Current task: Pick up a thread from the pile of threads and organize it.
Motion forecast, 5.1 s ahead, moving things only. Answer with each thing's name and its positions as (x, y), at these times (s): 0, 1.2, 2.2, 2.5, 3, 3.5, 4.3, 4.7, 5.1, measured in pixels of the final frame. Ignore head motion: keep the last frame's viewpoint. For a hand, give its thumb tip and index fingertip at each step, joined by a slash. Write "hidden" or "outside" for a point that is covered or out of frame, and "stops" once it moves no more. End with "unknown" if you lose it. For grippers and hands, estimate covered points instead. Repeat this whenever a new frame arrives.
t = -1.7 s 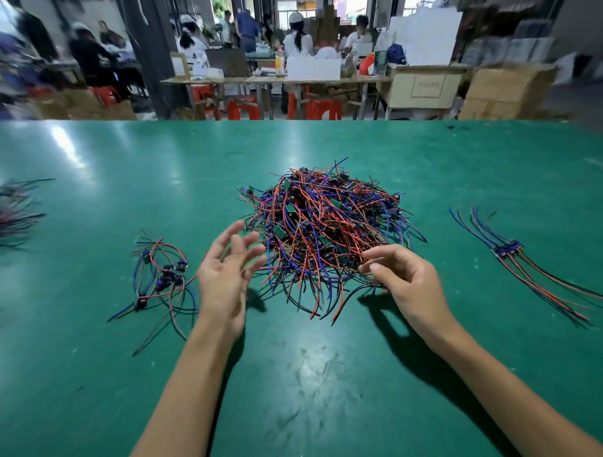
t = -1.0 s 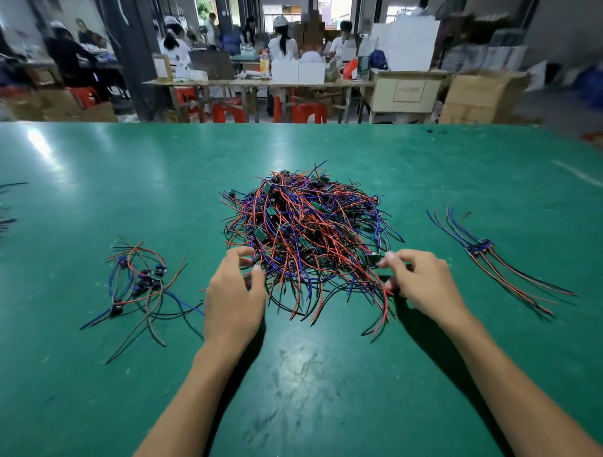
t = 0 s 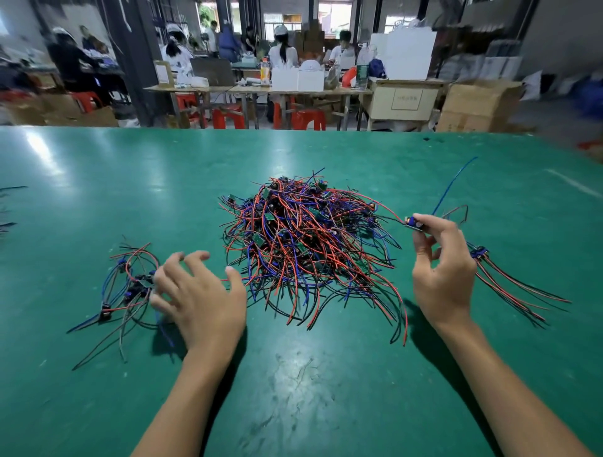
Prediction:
small circuit module with red, black and blue wires: (413, 222) (318, 279) (327, 286) (337, 272) (352, 264) (368, 271) (331, 302) (328, 304) (339, 306)
left hand: (227, 268)/(207, 261) (310, 278)/(317, 265) (319, 285)/(318, 267) (303, 272)/(302, 265) (283, 260)/(280, 268) (239, 248)/(260, 304) (340, 305)/(346, 285) (337, 305)/(343, 295) (343, 304)/(355, 294)
right hand: (419, 232)/(418, 220) (326, 275)/(351, 279) (336, 270)/(332, 266) (350, 262)/(346, 260) (365, 256)/(371, 251) (374, 250)/(373, 232) (326, 282)/(326, 286) (342, 265)/(337, 280) (346, 266)/(338, 271)

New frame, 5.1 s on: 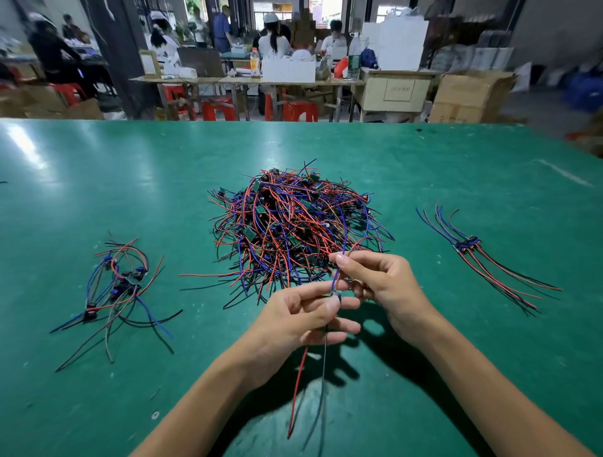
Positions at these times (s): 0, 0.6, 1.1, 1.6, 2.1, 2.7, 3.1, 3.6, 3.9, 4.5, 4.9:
small circuit module with red, black and blue wires: (333, 300) (326, 314) (321, 310) (322, 312) (333, 304) (328, 314) (328, 316) (326, 311) (324, 312) (329, 328) (336, 337)
left hand: (336, 297)/(348, 287) (333, 288)/(332, 298) (327, 288)/(331, 295) (328, 291)/(331, 301) (328, 302)/(337, 295) (336, 307)/(337, 302) (332, 294)/(337, 301) (319, 280)/(339, 292) (328, 290)/(333, 291) (335, 307)/(334, 317) (344, 320)/(338, 331)
right hand: (338, 258)/(331, 264) (332, 271)/(333, 268) (334, 267)/(326, 261) (331, 264)/(321, 256) (338, 258)/(332, 255) (333, 261)/(327, 263) (331, 262)/(326, 266) (333, 260)/(327, 261) (328, 260)/(316, 263) (349, 259)/(338, 266) (367, 258)/(355, 259)

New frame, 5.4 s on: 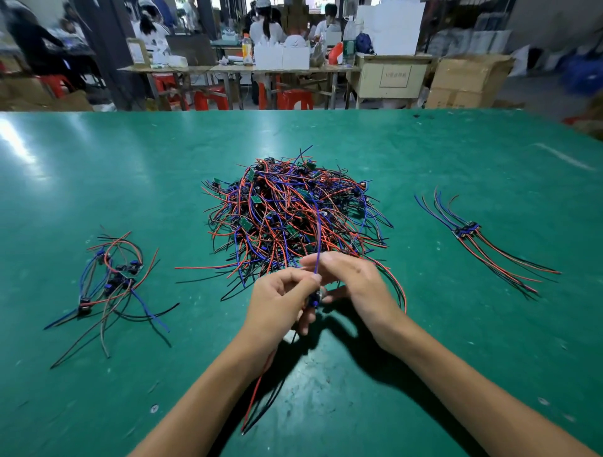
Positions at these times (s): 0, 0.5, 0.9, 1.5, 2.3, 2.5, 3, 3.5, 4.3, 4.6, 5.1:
small circuit module with red, black and blue wires: (314, 300) (325, 308) (333, 321) (292, 255) (338, 252) (329, 294) (320, 299) (314, 306) (332, 332) (313, 306) (327, 332)
left hand: (317, 279)/(319, 290) (329, 287)/(327, 302) (346, 301)/(345, 311) (277, 242)/(279, 254) (301, 257)/(307, 250) (324, 269)/(345, 284) (326, 276)/(340, 287) (319, 283)/(332, 290) (342, 315)/(348, 321) (318, 291)/(332, 300) (342, 311)/(348, 318)
right hand: (322, 252)/(302, 264) (335, 255)/(317, 258) (366, 238)/(349, 239) (300, 280)/(310, 262) (334, 245)/(334, 258) (328, 270)/(334, 277) (326, 258)/(312, 267) (317, 266)/(296, 274) (361, 237)/(345, 239) (309, 273)/(287, 290) (336, 258)/(319, 269)

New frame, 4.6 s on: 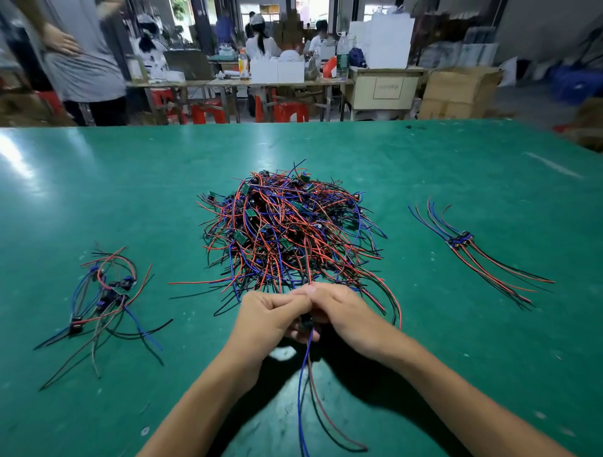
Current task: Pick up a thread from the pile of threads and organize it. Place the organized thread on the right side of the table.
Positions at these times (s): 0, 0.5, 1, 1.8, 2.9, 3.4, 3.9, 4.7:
small circuit module with red, black and blue wires: (306, 321) (321, 347) (327, 284) (331, 263) (451, 239) stops
small circuit module with red, black and blue wires: hidden hidden hidden hidden hidden hidden (368, 264) (299, 275)
left hand: (312, 305)/(326, 314) (336, 325)/(342, 333) (318, 306)/(324, 277) (285, 281)/(289, 273) (275, 281)/(283, 268) (292, 286)/(286, 273) (282, 285)/(286, 271) (299, 271)/(319, 269)
right hand: (303, 287)/(281, 305) (330, 271)/(312, 282) (374, 226)/(353, 229) (357, 240)/(346, 228) (466, 251)/(457, 246) (401, 233)/(391, 228) (366, 262)/(370, 237) (327, 261)/(321, 278)

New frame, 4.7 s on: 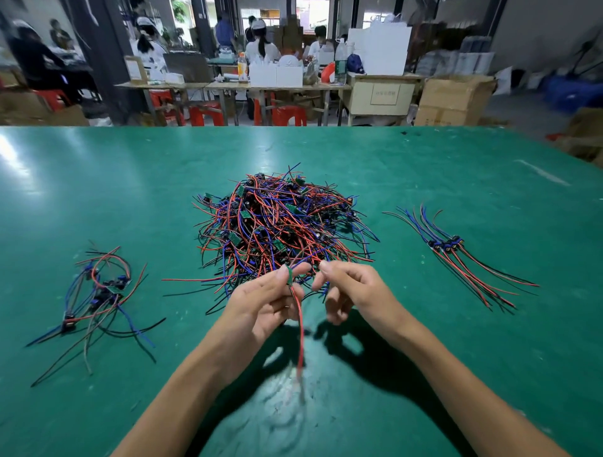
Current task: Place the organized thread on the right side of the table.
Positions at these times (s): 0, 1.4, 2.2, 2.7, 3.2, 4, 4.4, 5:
small circuit module with red, black and blue wires: (290, 276) (339, 290) (339, 286) (342, 285) (343, 287) (328, 321) (325, 319) (322, 316)
left hand: (290, 272)/(311, 270) (331, 323)/(326, 318) (326, 323)/(311, 320) (324, 317)/(319, 317) (327, 323)/(320, 322) (319, 301)/(324, 307) (321, 302)/(321, 305) (310, 297)/(324, 299)
right hand: (317, 262)/(312, 279) (339, 258)/(338, 252) (344, 250)/(340, 247) (348, 243)/(344, 246) (347, 246)/(340, 246) (313, 282)/(314, 277) (310, 277)/(313, 276) (315, 275)/(312, 268)

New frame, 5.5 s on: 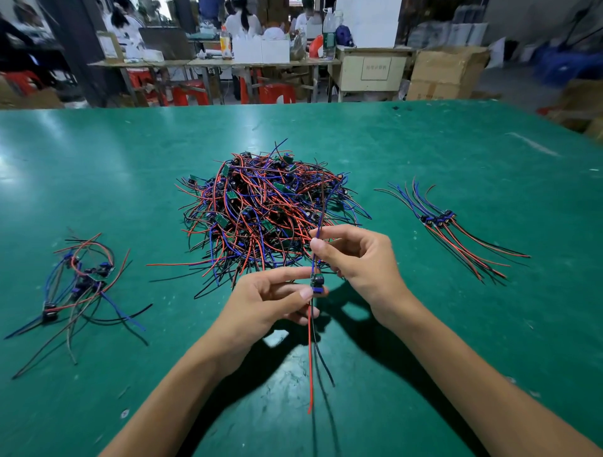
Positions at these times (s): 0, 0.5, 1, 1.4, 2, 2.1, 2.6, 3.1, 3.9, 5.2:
small circuit module with red, black and blue wires: (318, 284) (318, 287) (309, 295) (301, 289) (316, 326) (317, 331) (312, 323) (297, 294) (311, 326) (303, 248)
left hand: (308, 293)/(314, 270) (303, 276)/(319, 271) (305, 275)/(315, 275) (300, 274)/(308, 275) (322, 305)/(314, 318) (322, 308)/(314, 319) (316, 300)/(310, 311) (298, 277)/(306, 284) (324, 304)/(315, 316) (294, 267)/(289, 258)
right hand: (313, 243)/(313, 237) (310, 245)/(311, 239) (304, 252)/(305, 245) (298, 258)/(284, 262) (337, 236)/(325, 242) (334, 237)/(324, 243) (336, 221)/(316, 220) (297, 255)/(279, 267) (320, 241)/(305, 252) (309, 236)/(298, 238)

